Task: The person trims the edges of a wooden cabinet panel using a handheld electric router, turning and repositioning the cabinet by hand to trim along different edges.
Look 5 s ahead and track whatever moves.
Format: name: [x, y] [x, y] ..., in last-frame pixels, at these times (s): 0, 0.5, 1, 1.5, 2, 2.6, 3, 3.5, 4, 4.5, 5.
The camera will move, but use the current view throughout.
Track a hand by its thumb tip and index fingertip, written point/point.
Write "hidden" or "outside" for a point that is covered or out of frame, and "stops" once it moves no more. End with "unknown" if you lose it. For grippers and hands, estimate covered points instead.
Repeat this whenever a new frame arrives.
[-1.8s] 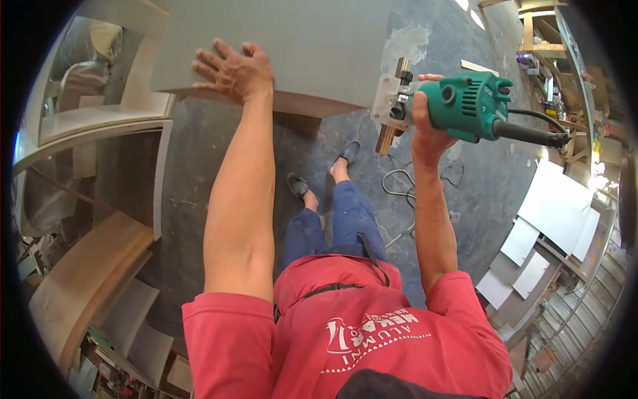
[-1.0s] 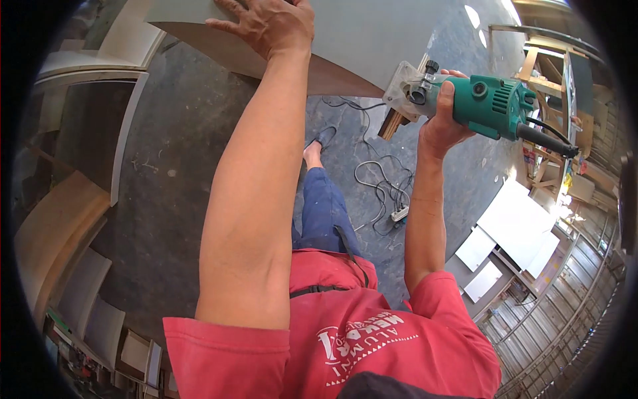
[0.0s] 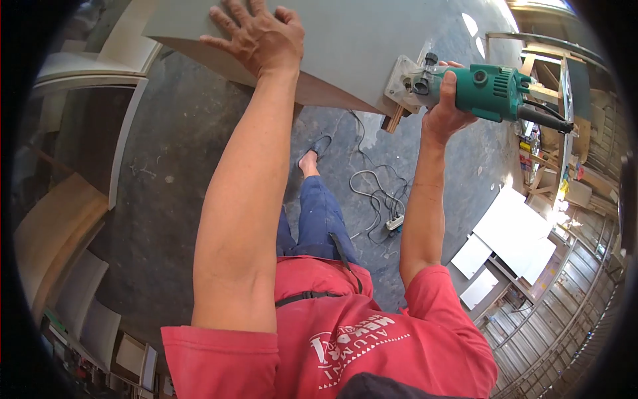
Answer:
green electric trim router with black cord: [475, 91] [491, 157] [467, 166] [486, 143] [470, 95] [461, 83] [463, 80] stops
left hand: [274, 12]/outside [288, 1]/outside [405, 76]/[404, 44] [327, 0]/outside outside unknown
right hand: [447, 71]/[468, 67] [473, 143]/[488, 140] [453, 158]/[463, 154] [464, 125]/[473, 120] [446, 74]/[461, 72] [444, 66]/[458, 63] [444, 61]/[459, 58] [444, 59]/[463, 57] [443, 61]/[452, 60] stops

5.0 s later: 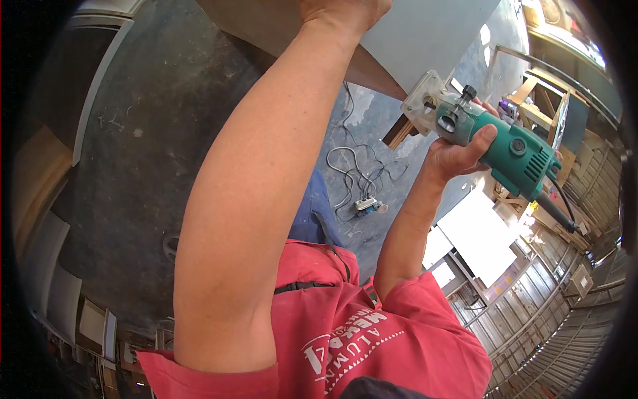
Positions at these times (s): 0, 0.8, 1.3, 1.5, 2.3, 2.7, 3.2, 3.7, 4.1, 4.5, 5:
green electric trim router with black cord: [500, 148] [497, 147] [497, 143] [500, 144] [472, 204] [453, 213] [460, 207] [484, 216] [482, 192] [491, 187] [514, 142]
right hand: [491, 126]/[495, 115] [489, 128]/[496, 116] [488, 124]/[498, 116] [492, 123]/[500, 115] [464, 194]/[475, 192] [449, 204]/[454, 203] [453, 201]/[461, 197] [472, 199]/[492, 192] [462, 170]/[485, 162] [469, 159]/[492, 155] [496, 115]/[519, 122]

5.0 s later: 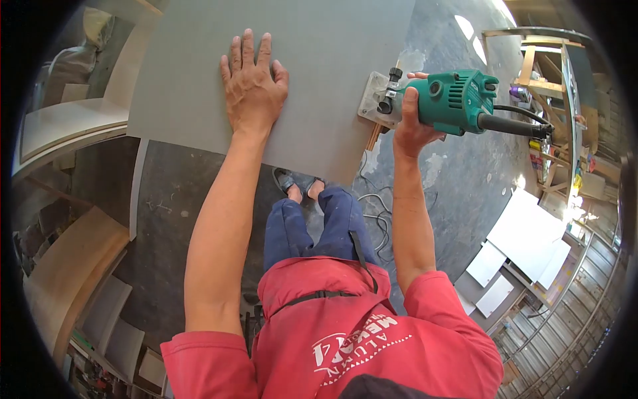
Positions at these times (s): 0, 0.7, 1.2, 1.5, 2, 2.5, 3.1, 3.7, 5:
green electric trim router with black cord: [444, 102] [456, 9] outside outside outside outside outside outside [468, 38]
left hand: [273, 61]/[265, 34] [271, 61]/[270, 30] [268, 64]/[261, 28] [277, 41]/[255, 11] outside outside outside outside outside
right hand: [404, 86]/[440, 77] outside outside outside outside outside unknown

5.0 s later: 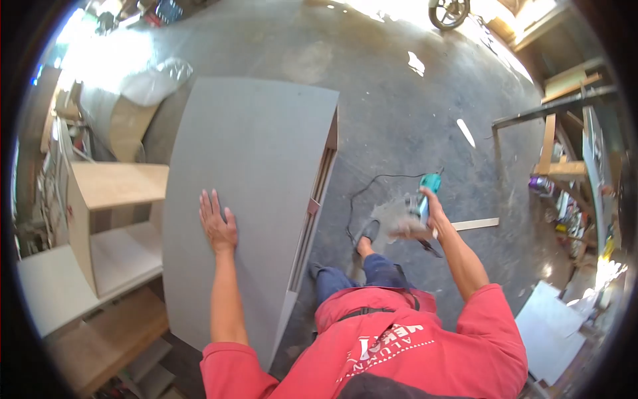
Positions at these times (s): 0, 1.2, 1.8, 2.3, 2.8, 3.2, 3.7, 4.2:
green electric trim router with black cord: [426, 199] [431, 134] [402, 67] [366, 28] [339, 33] [321, 39] [326, 45] [329, 47]
left hand: [227, 210]/[214, 190] [316, 163]/[303, 137] [325, 84]/[305, 76] [302, 146]/[275, 165] [306, 142]/[273, 180] [310, 140]/[271, 176] [310, 139]/[272, 177] unknown
right hand: [421, 188]/[415, 194] [436, 146]/[431, 124] [414, 75]/[394, 56] [372, 30]/[350, 20] [349, 58]/[332, 44] [319, 64]/[305, 48] [320, 66]/[310, 56] [322, 68]/[311, 56]

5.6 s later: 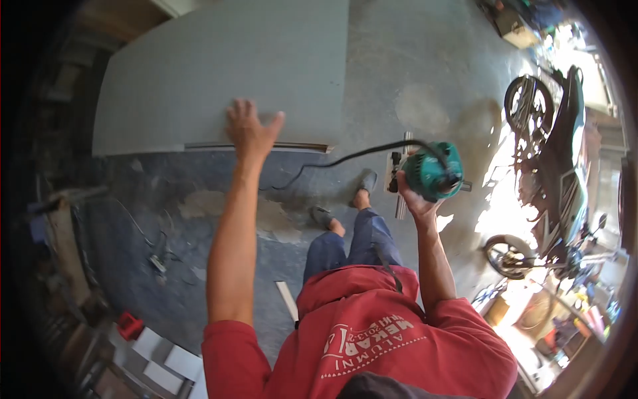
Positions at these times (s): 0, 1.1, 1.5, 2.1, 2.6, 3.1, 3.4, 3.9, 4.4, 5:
green electric trim router with black cord: [430, 172] [381, 107] [360, 104] [364, 71] [362, 54] [365, 24] [364, 10] outside [401, 2] [433, 117]
right hand: [400, 177]/[419, 159] [346, 113]/[360, 98] [333, 106]/[346, 91] [335, 75]/[349, 62] [337, 54]/[350, 44] [343, 26]/[353, 19] [343, 10]/[354, 5] outside [380, 4]/outside [418, 115]/[435, 104]

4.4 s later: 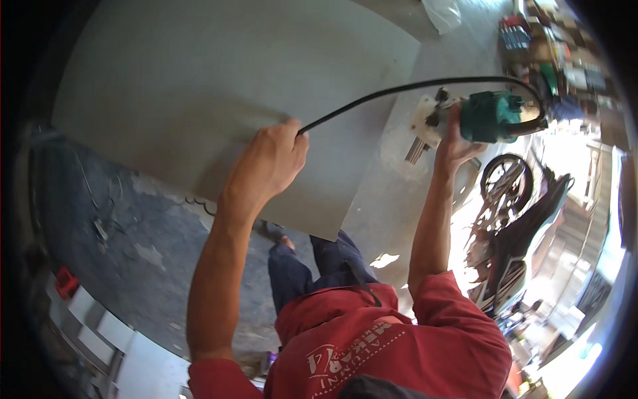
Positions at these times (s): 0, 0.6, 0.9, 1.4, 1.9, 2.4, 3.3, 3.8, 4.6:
green electric trim router with black cord: [478, 118] [431, 235] [417, 242] [416, 264] [387, 269] [376, 267] [370, 272] [373, 269] [369, 271]
left hand: [306, 132]/[289, 145] [351, 186]/[364, 145] [343, 211]/[363, 173] [219, 197]/[219, 169] [222, 200]/[224, 175] [215, 198]/[214, 176] [215, 192]/[211, 171] stops
right hand: [455, 103]/[474, 101] [418, 231]/[438, 220] [395, 243]/[415, 232] [383, 261]/[404, 245] [362, 257]/[386, 242] [351, 256]/[380, 235] [347, 262]/[370, 238] [348, 259]/[374, 238] [346, 262]/[367, 239]

